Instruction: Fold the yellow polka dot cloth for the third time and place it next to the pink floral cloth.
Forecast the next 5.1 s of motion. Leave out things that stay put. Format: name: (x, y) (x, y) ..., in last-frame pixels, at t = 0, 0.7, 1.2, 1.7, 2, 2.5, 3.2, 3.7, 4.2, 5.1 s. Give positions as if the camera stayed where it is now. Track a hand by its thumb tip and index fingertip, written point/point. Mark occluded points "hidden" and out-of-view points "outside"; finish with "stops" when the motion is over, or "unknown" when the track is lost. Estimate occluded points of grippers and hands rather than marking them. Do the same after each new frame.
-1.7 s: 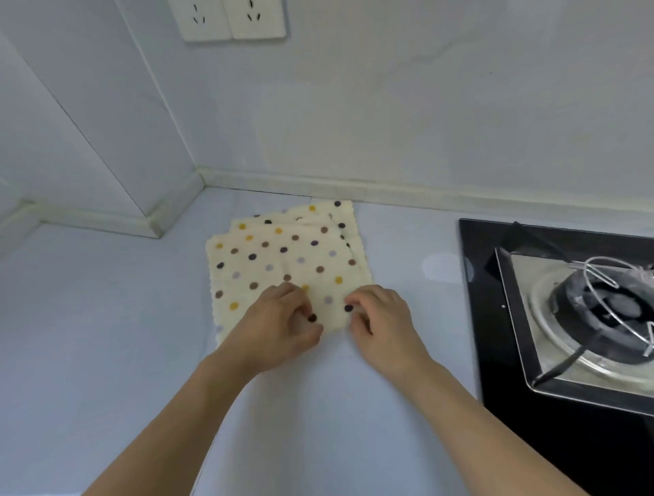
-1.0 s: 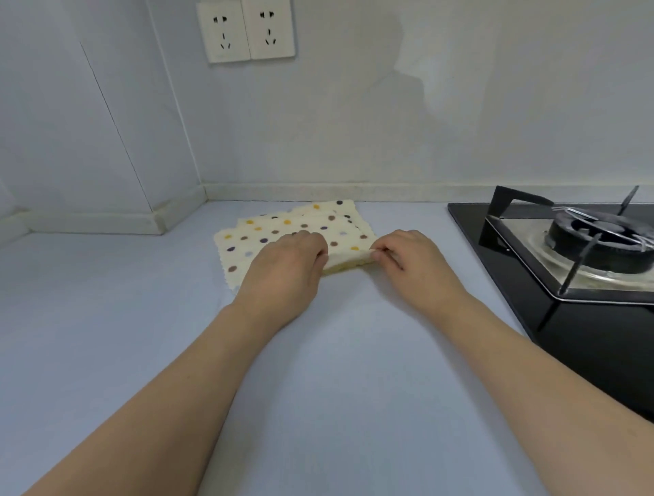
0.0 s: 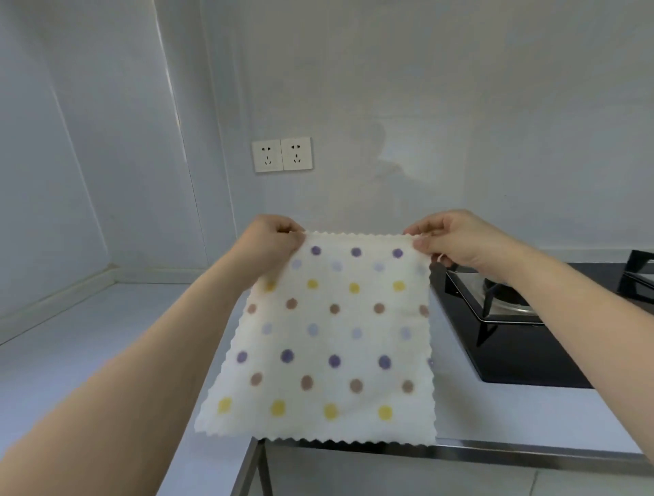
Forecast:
yellow polka dot cloth: (332, 337) (354, 359) (363, 346) (378, 355) (377, 363) (390, 364) (378, 329) (383, 350) (367, 363) (370, 366)
left hand: (300, 234)/(306, 242) (296, 382)/(308, 386) (313, 336)/(319, 342) (332, 350)/(332, 350) (333, 369)/(328, 371) (352, 389)/(340, 395) (316, 299)/(324, 291) (339, 313)/(333, 327) (318, 341)/(311, 354) (318, 339)/(306, 356)
right hand: (416, 243)/(406, 238) (421, 370)/(409, 371) (406, 377)/(406, 362) (435, 341)/(432, 345) (436, 338)/(434, 345) (456, 313)/(445, 320) (460, 275)/(442, 279) (447, 280)/(443, 278) (405, 306)/(431, 330) (414, 323)/(423, 334)

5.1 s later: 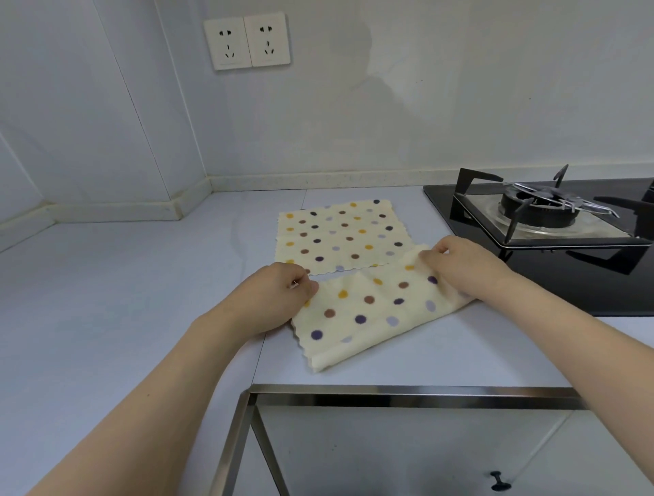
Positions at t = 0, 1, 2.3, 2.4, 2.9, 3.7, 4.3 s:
yellow polka dot cloth: (376, 305) (362, 304) (379, 294) (379, 304) (398, 305) (410, 286) (405, 292)
left hand: (313, 277)/(299, 298) (310, 276)/(301, 287) (297, 302)/(312, 292) (286, 305)/(314, 291) (319, 366)/(344, 326) (386, 256)/(379, 261) (392, 280)/(377, 266)
right hand: (427, 254)/(435, 265) (396, 265)/(405, 244) (359, 340)/(355, 317) (323, 421)/(334, 368) (392, 336)/(396, 339) (455, 264)/(454, 261) (456, 270)/(446, 259)

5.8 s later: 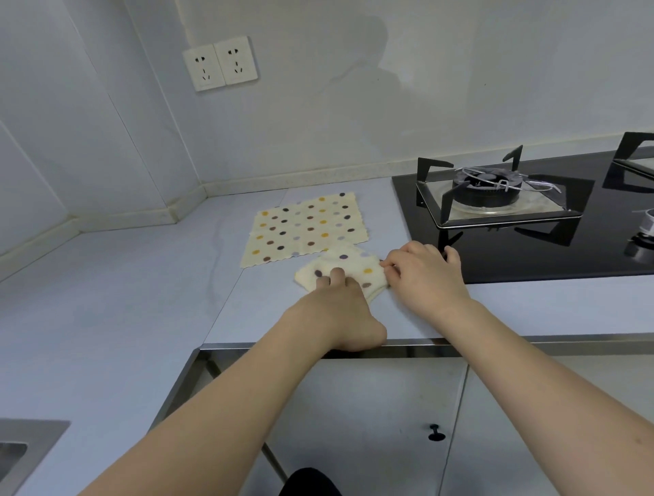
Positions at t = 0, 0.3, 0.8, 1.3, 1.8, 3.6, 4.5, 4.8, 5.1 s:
yellow polka dot cloth: (345, 270) (353, 275) (351, 269) (387, 240) (419, 215) outside outside outside outside
left hand: (366, 321)/(351, 292) (343, 278)/(347, 282) (360, 305)/(352, 285) (354, 213)/(376, 226) (388, 181)/(391, 177) outside outside outside outside
right hand: (391, 260)/(386, 264) (392, 262)/(392, 266) (375, 259)/(376, 244) (417, 195)/(396, 176) (444, 177)/(438, 188) outside outside outside outside

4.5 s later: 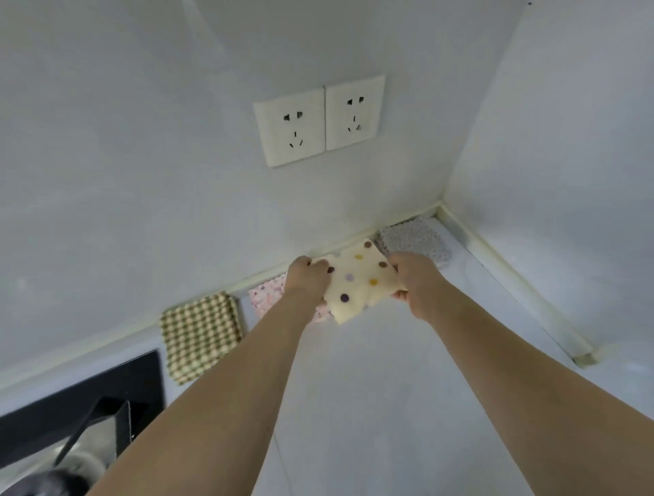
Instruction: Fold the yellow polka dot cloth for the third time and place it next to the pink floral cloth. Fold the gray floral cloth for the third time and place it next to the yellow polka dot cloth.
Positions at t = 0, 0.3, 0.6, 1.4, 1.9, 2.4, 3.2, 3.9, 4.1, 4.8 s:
left hand: (322, 267)/(327, 269) (317, 257)/(316, 259) (304, 268)/(304, 265) outside outside outside outside unknown
right hand: (387, 265)/(381, 264) (391, 257)/(387, 257) (375, 279)/(371, 261) outside outside outside outside unknown

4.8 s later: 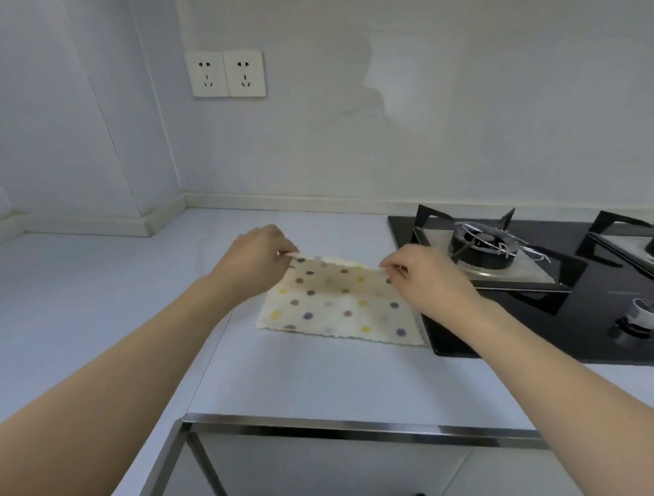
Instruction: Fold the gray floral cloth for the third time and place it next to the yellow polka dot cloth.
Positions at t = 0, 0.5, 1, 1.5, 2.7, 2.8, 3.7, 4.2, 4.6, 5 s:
yellow polka dot cloth: (342, 299) (346, 306) (341, 298) (345, 303) (362, 297) (361, 292) (368, 295) (365, 296) stops
left hand: (284, 251)/(299, 255) (275, 323)/(285, 326) (270, 296)/(271, 304) (285, 291)/(270, 301) (256, 263)/(260, 263) (248, 263)/(261, 272) (254, 272)/(267, 282) (256, 284)/(259, 297) (259, 280)/(266, 290) (258, 280)/(260, 285)
right hand: (393, 268)/(379, 268) (399, 334)/(393, 338) (372, 342)/(380, 330) (397, 312)/(402, 321) (422, 269)/(437, 285) (427, 268)/(433, 279) (444, 271)/(441, 270) (445, 275)/(447, 270) (443, 270)/(447, 267) (440, 259)/(438, 261)

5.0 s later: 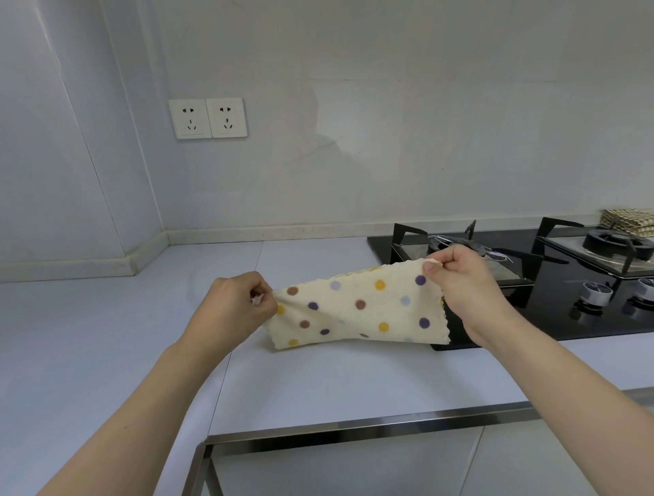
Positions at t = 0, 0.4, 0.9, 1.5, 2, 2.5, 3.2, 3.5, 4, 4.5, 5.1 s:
yellow polka dot cloth: (358, 306) (362, 298) (312, 320) (319, 319) (323, 318) (317, 325) (317, 325) stops
left hand: (267, 297)/(269, 301) (265, 287)/(281, 280) (244, 302)/(251, 289) (328, 296)/(333, 284) (330, 308)/(315, 298) (304, 301)/(310, 296) (303, 287)/(301, 297) (308, 288)/(300, 296) (307, 285)/(300, 295) (308, 285)/(302, 294) (311, 286)/(306, 295)
right hand: (427, 261)/(426, 262) (437, 255)/(428, 250) (364, 299)/(361, 277) (365, 289)/(355, 293) (357, 285)/(347, 281) (345, 292)/(338, 288) (345, 289)/(337, 288) (344, 288)/(340, 289) (342, 280)/(343, 288) (353, 288)/(355, 292) (355, 283)/(347, 281)

